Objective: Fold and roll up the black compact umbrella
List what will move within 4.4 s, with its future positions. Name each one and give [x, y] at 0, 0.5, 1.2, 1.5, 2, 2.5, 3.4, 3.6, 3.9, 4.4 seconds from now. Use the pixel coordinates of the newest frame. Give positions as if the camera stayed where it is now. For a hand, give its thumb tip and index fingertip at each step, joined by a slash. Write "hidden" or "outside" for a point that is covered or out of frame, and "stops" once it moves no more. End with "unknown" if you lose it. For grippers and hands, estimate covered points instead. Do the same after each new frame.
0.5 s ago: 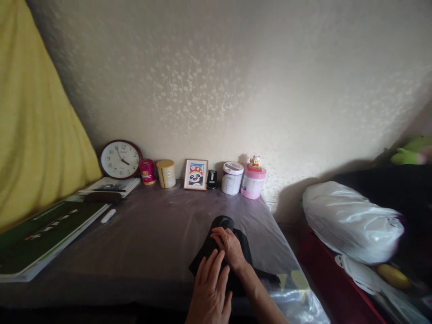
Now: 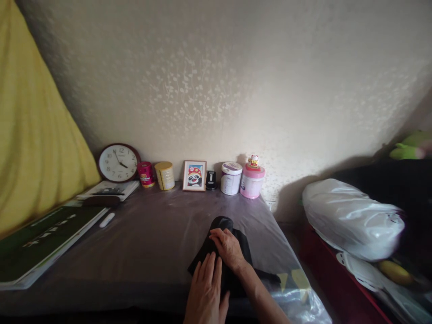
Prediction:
left hand: [218, 289]/[220, 261] [210, 302]/[218, 259] [205, 298]/[211, 255] [204, 294]/[209, 254] [205, 300]/[211, 256] [208, 303]/[211, 257] [204, 290]/[201, 267] [207, 298]/[216, 262] [201, 299]/[210, 261] [197, 305]/[207, 256]
right hand: [214, 235]/[209, 234] [218, 235]/[211, 233] [253, 234]/[250, 234] [245, 232]/[243, 237] [246, 233]/[245, 240] [239, 223]/[236, 230] [212, 234]/[207, 234] [209, 237]/[205, 236] [210, 246]/[203, 244] [227, 226]/[223, 220]

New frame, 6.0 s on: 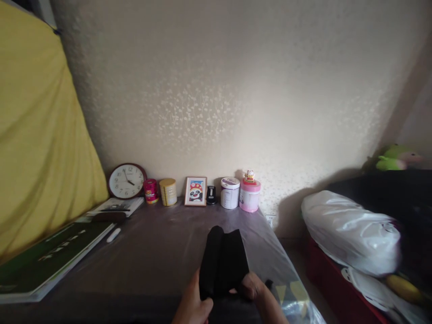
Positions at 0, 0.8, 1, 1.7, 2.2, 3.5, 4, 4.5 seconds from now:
left hand: [209, 301]/[203, 265] [205, 310]/[202, 270] [206, 311]/[203, 269] [207, 315]/[207, 274] [210, 308]/[208, 274] [206, 312]/[207, 269] [204, 314]/[207, 269] [204, 317]/[207, 270]

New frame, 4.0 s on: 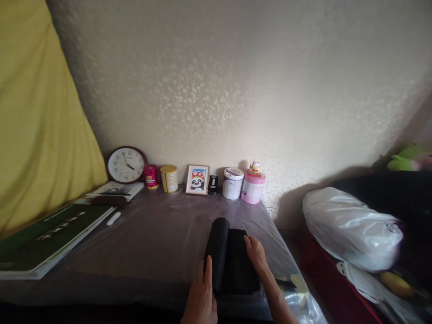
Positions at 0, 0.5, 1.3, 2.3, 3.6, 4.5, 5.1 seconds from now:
black compact umbrella: [220, 256] [220, 256] [213, 263] [217, 258] [219, 254] [214, 256] [215, 253]
left hand: [204, 299]/[208, 258] [204, 301]/[208, 258] [206, 292]/[203, 268] [206, 295]/[206, 257] [205, 297]/[206, 256] [203, 296]/[199, 259] [206, 289]/[205, 256]
right hand: [245, 236]/[242, 242] [234, 224]/[230, 231] [210, 232]/[209, 231] [209, 233]/[205, 238] [227, 240]/[229, 234] [209, 243]/[205, 238] [208, 245]/[203, 244]

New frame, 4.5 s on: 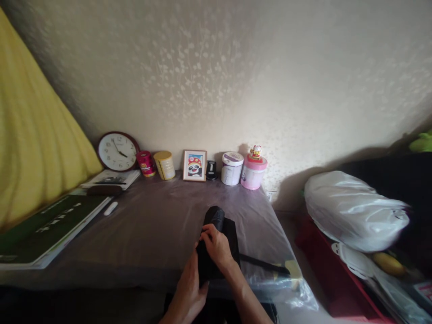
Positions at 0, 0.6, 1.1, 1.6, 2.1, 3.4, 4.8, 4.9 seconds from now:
right hand: [205, 233]/[202, 228] [204, 235]/[199, 234] [204, 224]/[199, 227] [230, 211]/[227, 208] [230, 224]/[231, 220] [198, 239]/[196, 231] [216, 208]/[212, 205] [229, 210]/[226, 208]

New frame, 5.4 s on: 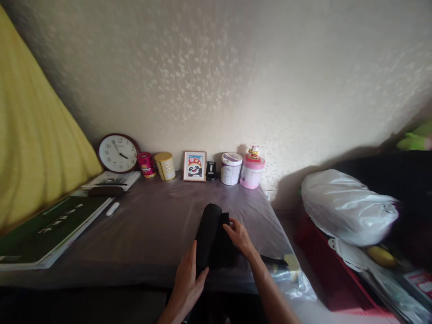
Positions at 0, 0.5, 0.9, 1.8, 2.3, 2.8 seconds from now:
right hand: [226, 224]/[227, 220] [210, 229]/[211, 220] [202, 237]/[200, 232] [202, 244]/[195, 244] [200, 220]/[195, 223] [220, 206]/[217, 204]

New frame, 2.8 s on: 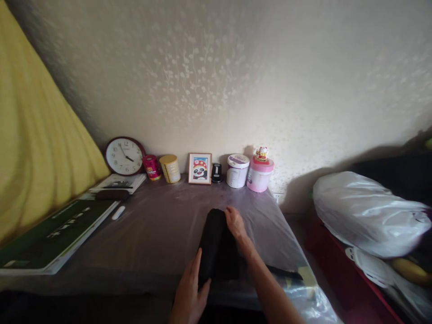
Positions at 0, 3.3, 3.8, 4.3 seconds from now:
right hand: [226, 212]/[223, 209] [213, 228]/[217, 217] [210, 227]/[221, 214] unknown

